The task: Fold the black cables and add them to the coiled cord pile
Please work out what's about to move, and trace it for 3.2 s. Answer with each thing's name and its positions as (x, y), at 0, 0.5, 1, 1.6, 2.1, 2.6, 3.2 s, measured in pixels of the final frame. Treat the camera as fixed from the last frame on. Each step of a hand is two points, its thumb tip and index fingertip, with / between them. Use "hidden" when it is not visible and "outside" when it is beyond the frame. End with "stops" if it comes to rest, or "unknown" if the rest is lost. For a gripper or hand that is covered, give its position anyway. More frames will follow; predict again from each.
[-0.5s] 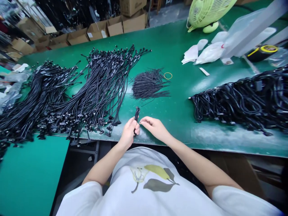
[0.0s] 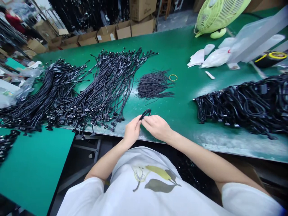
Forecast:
folded black cable: (142, 118) (145, 125) (143, 112) (141, 129) (147, 125) (147, 122) (150, 123)
left hand: (140, 121)/(143, 119) (148, 126)/(147, 125) (143, 111)/(146, 107) (146, 123)/(151, 125) (150, 124)/(153, 120) (150, 118)/(153, 116) (153, 119)/(156, 126)
right hand: (144, 123)/(142, 123) (146, 127)/(147, 131) (146, 112)/(144, 116) (144, 127)/(143, 131) (150, 127)/(150, 132) (159, 115)/(157, 111) (161, 115)/(158, 107)

